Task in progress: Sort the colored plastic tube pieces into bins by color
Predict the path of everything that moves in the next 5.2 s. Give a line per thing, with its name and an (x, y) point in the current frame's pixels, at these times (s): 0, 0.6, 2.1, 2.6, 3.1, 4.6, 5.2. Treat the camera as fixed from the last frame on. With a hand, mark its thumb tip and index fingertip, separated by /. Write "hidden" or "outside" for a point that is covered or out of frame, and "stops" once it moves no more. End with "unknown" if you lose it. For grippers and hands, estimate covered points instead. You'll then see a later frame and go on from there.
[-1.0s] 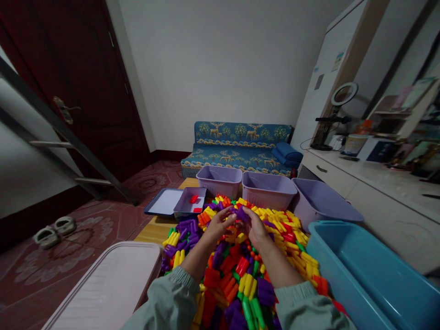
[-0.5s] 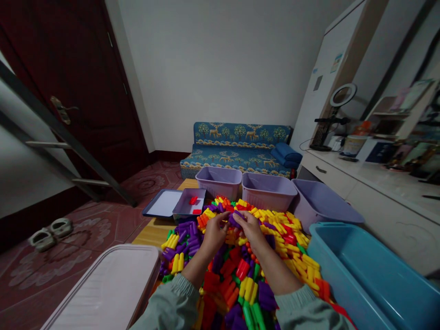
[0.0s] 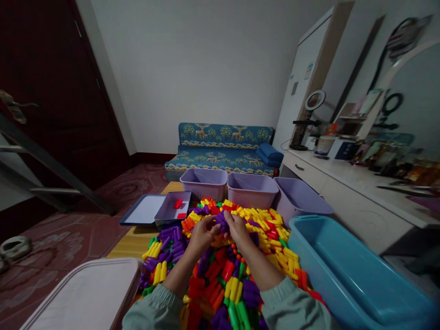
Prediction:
bunch of purple tube pieces: (221, 221) (224, 220) (211, 195) (212, 195) (216, 179) hidden hidden
left hand: (222, 225)/(221, 217) (219, 225)/(221, 219) (204, 200)/(205, 188) (203, 195)/(205, 186) (201, 197)/(204, 187) (219, 217)/(221, 208) (218, 227)/(219, 216)
right hand: (225, 210)/(223, 223) (220, 225)/(221, 221) (213, 199)/(211, 195) (214, 200)/(211, 195) (214, 178)/(214, 179) (227, 220)/(221, 212) (224, 232)/(222, 221)

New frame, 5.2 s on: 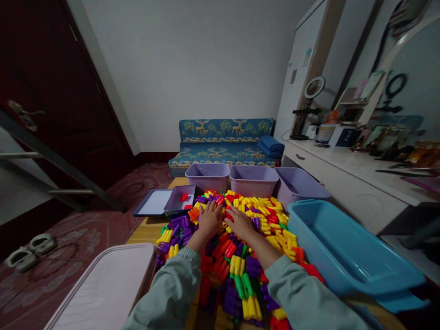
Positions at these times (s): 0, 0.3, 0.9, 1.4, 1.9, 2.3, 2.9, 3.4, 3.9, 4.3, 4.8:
bunch of yellow tube pieces: hidden hidden hidden (246, 205) (245, 213) (243, 218) (252, 202) (249, 201) (241, 207) (248, 203) (248, 191)
yellow tube piece: hidden hidden hidden (220, 214) (219, 213) (219, 214) (219, 214) (220, 213) (220, 213) (220, 213) (229, 202)
left hand: (221, 215)/(222, 206) (220, 216)/(222, 206) (221, 216)/(222, 207) (218, 219)/(224, 210) (219, 216)/(222, 210) (218, 216)/(221, 210) (219, 216)/(222, 210) (218, 217)/(222, 210) (218, 217)/(222, 210) (218, 217)/(222, 210) (236, 193)/(240, 192)
right hand: (227, 219)/(225, 210) (227, 220)/(225, 211) (243, 204)/(241, 196) (244, 200)/(244, 201) (249, 217)/(246, 215) (244, 226)/(244, 219) (251, 199)/(251, 208) (245, 201)/(245, 206) (240, 210)/(238, 209) (246, 207)/(244, 204) (253, 194)/(245, 191)

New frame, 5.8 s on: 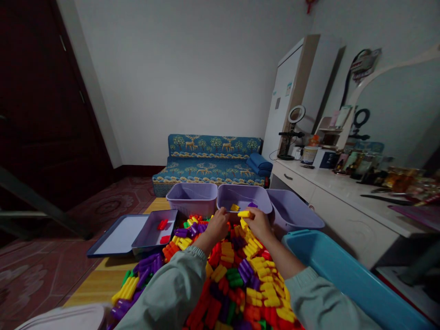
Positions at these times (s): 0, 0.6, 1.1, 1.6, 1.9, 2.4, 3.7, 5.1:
bunch of yellow tube pieces: (244, 214) (244, 203) (243, 219) (243, 219) hidden hidden hidden hidden
purple tube piece: (252, 205) (252, 205) (252, 205) (240, 205) (232, 205) (219, 205) (203, 190) hidden
left hand: (225, 224)/(230, 219) (224, 230)/(232, 222) (223, 233)/(231, 228) (223, 232)/(231, 228) (224, 230)/(230, 230) (225, 226)/(233, 222) (191, 218)/(197, 205) (214, 261)/(217, 246)
right hand: (246, 217)/(242, 212) (247, 201)/(247, 199) (255, 214)/(250, 209) unknown

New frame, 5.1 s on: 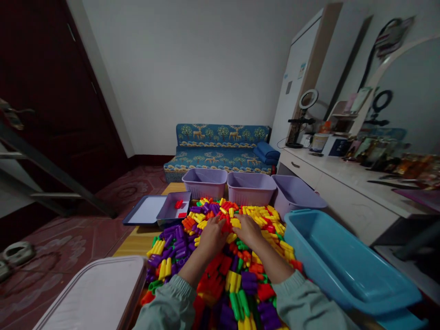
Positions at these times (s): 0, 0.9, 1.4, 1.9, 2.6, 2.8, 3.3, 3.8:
bunch of green tube pieces: hidden (242, 244) (251, 258) (255, 250) (261, 239) (316, 220) hidden hidden
left hand: (225, 231)/(227, 220) (221, 227)/(225, 219) (234, 258)/(237, 241) (230, 245)/(238, 236) (230, 254)/(236, 238) (232, 255)/(236, 239) stops
right hand: (236, 227)/(235, 216) (241, 250)/(236, 237) (240, 258)/(245, 261) (239, 267)/(240, 260) (264, 234)/(261, 222) (313, 218)/(312, 209) (307, 234)/(304, 234) (262, 234)/(259, 230)

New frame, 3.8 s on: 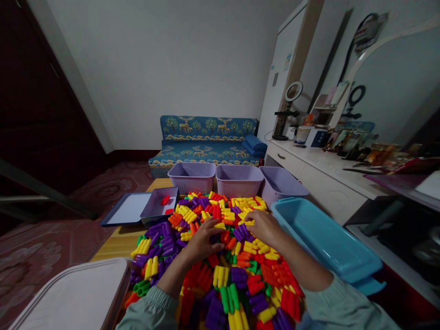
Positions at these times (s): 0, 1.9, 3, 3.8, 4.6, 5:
left hand: (224, 247)/(226, 231) (264, 202)/(272, 191) (213, 232)/(225, 223) (213, 240)/(223, 230) (229, 229)/(228, 208) (224, 230)/(227, 215)
right hand: (250, 224)/(247, 220) (265, 201)/(261, 199) (274, 206)/(277, 200) (261, 211)/(260, 202) (230, 221)/(229, 213) (234, 230)/(229, 219)

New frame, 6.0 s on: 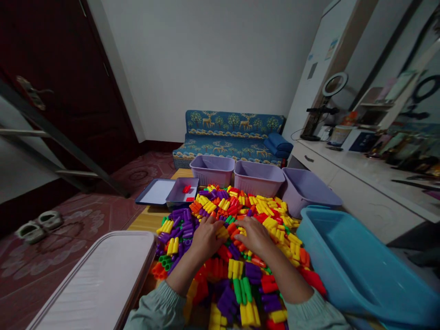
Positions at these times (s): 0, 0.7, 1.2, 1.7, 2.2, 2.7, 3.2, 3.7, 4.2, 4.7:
yellow tube piece: (222, 233) (220, 220) (218, 217) (218, 221) hidden hidden hidden hidden hidden hidden
bunch of orange tube pieces: hidden (244, 220) (242, 217) (253, 213) (243, 233) (247, 232) (241, 226) (242, 228) (244, 229) (251, 225)
left hand: (224, 240)/(225, 223) (226, 220)/(223, 213) (219, 214)/(222, 213) (219, 226)/(225, 215) (220, 235)/(224, 232) (223, 231)/(228, 227) (235, 231)/(234, 222) (233, 233)/(235, 228) (234, 235)/(241, 228) (235, 205)/(239, 200)
right hand: (236, 235)/(234, 225) (243, 220)/(245, 220) (240, 217)/(241, 217) (247, 215)/(249, 209) (254, 248)/(237, 239) (242, 226)/(244, 229) (242, 220)/(240, 220) (248, 214)/(239, 216) (238, 225)/(239, 217) (246, 221)/(248, 218)

